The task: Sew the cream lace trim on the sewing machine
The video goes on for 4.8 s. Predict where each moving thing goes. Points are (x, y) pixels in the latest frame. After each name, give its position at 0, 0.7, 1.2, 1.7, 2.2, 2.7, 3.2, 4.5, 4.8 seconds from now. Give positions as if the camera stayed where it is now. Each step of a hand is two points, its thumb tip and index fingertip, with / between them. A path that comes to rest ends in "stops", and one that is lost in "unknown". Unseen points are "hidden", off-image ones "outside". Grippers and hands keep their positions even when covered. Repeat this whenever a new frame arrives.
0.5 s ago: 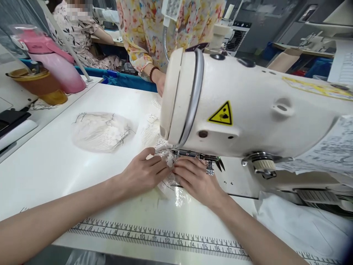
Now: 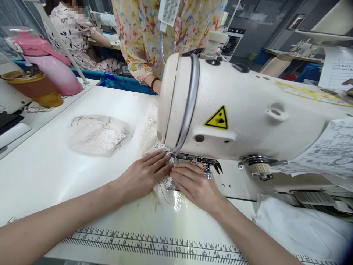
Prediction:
cream lace piece: (163, 175) (165, 173) (164, 172) (159, 165) (160, 163) (163, 164) (163, 160) (160, 158) (159, 158)
left hand: (159, 171)/(173, 166) (158, 173)/(175, 164) (158, 172)/(172, 166) (153, 167)/(169, 163) (158, 174)/(166, 161) (162, 178)/(167, 161) (164, 176)/(171, 161) (160, 172)/(153, 178) (161, 175)/(151, 181)
right hand: (177, 177)/(169, 176) (181, 174)/(173, 174) (179, 174)/(172, 172) (176, 173)/(165, 173) (176, 173)/(167, 174) (181, 173)/(172, 174) (186, 170)/(174, 170) (172, 176)/(167, 178) (167, 181)/(163, 186)

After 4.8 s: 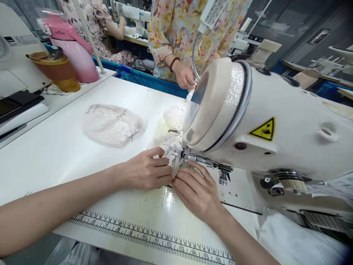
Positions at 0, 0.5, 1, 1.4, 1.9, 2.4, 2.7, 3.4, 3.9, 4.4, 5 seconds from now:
cream lace piece: (172, 156) (173, 152) (174, 158) (175, 155) (178, 155) (176, 151) (176, 148) (176, 144) (176, 144) (174, 143) (175, 141)
left hand: (173, 173)/(162, 178) (169, 178)/(180, 170) (164, 176)/(181, 165) (167, 175)/(181, 163) (171, 175)/(182, 163) (176, 176)/(186, 164) (174, 171)/(178, 170) (172, 169)/(180, 164) (172, 170)/(180, 163) (173, 171)/(183, 163) (177, 170)/(180, 162)
right hand: (178, 180)/(173, 185) (175, 183)/(169, 185) (176, 181)/(172, 187) (181, 181)/(175, 185) (185, 178)/(180, 180) (190, 173)/(186, 175) (187, 176)/(180, 177) (184, 177)/(181, 173) (186, 174)/(183, 168) (189, 171)/(185, 164) (188, 170)/(185, 161)

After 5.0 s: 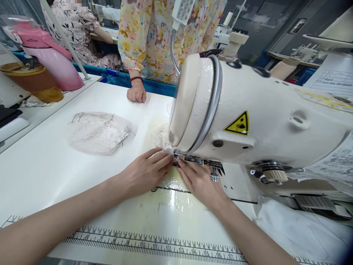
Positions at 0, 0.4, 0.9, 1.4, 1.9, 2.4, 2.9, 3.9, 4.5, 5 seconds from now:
cream lace piece: (164, 143) (164, 141) (164, 139) (162, 139) (158, 136) stops
cream lace piece: (102, 132) (102, 132) (102, 132) (102, 132) (102, 132) (102, 135) outside (165, 201) (163, 193) (162, 193)
left hand: (170, 171)/(174, 162) (169, 172)/(173, 161) (168, 172)/(173, 160) (169, 173)/(173, 158) (110, 139)/(112, 141) (109, 140)/(109, 144) outside (172, 191)/(179, 171) (171, 186)/(177, 167) (171, 185)/(178, 166)
right hand: (182, 170)/(178, 161) (179, 171)/(175, 161) (177, 170)/(176, 160) (183, 168)/(182, 160) (185, 167)/(186, 163) (188, 168)/(187, 167) (189, 166)/(186, 162) (191, 171)/(180, 164) (194, 169)/(187, 162) (187, 173)/(179, 164)

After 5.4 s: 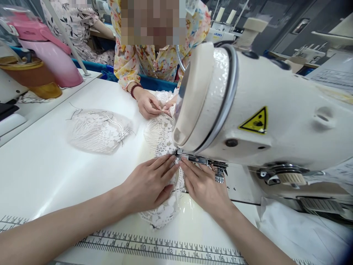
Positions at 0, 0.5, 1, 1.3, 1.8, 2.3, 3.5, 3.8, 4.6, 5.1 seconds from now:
cream lace piece: (164, 193) (165, 192) (168, 194) (156, 188) (166, 174) (168, 177) (170, 172) (171, 170) (169, 165) (164, 156)
left hand: (174, 185)/(180, 165) (173, 184)/(182, 165) (178, 205)/(179, 193) (154, 228)/(153, 229) (164, 182)/(168, 184) (170, 183)/(170, 189) (177, 199)/(177, 180) (177, 197)/(176, 178) (169, 183)/(175, 178) (156, 172)/(170, 172)
right hand: (189, 172)/(181, 163) (190, 172)/(182, 162) (194, 178)/(181, 174) (188, 183)/(176, 186) (186, 183)/(177, 183) (184, 196)/(175, 184) (189, 180)/(179, 180) (188, 181)/(178, 180) (184, 181)/(176, 180) (179, 177)/(170, 177)

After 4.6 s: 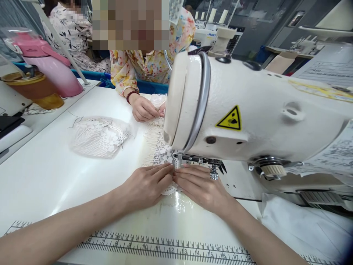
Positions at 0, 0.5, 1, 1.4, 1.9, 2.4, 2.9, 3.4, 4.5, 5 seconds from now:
cream lace piece: (165, 166) (160, 157) (160, 155) (161, 155) (162, 153) (162, 155) (160, 154) (159, 153) (161, 152) (163, 152)
left hand: (167, 183)/(173, 178) (155, 173)/(168, 172) (157, 176)/(172, 164) (165, 178)/(174, 164) (168, 177)/(175, 163) (165, 176)/(175, 169) (165, 179)/(171, 168) (161, 175)/(172, 166) (168, 176)/(174, 164) (171, 176)/(177, 164)
right hand: (182, 180)/(174, 180) (177, 177)/(168, 177) (181, 176)/(170, 172) (183, 175)/(174, 172) (185, 170)/(176, 170) (189, 171)/(177, 167) (183, 172)/(172, 168) (180, 174)/(171, 175) (186, 171)/(176, 172) (198, 171)/(181, 164)

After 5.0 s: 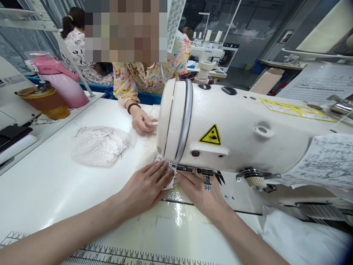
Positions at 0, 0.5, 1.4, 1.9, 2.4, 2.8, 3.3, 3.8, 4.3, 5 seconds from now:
cream lace piece: (160, 161) (158, 162) (156, 159) (156, 157) (157, 156) (157, 157) (155, 156) (154, 156) (156, 156) (158, 155)
left hand: (167, 186)/(174, 173) (164, 185)/(173, 175) (162, 180)/(168, 176) (162, 179)/(165, 180) (161, 180)/(170, 175) (161, 181)/(172, 174) (161, 182)/(173, 173) (164, 183)/(171, 173) (165, 184)/(173, 173) (168, 184)/(173, 173)
right hand: (195, 181)/(178, 173) (190, 177)/(177, 175) (178, 184)/(172, 175) (170, 181)/(168, 183) (177, 186)/(167, 184) (180, 187)/(168, 187) (180, 188)/(167, 184) (183, 186)/(170, 181) (187, 185)/(174, 180) (191, 182)/(178, 176)

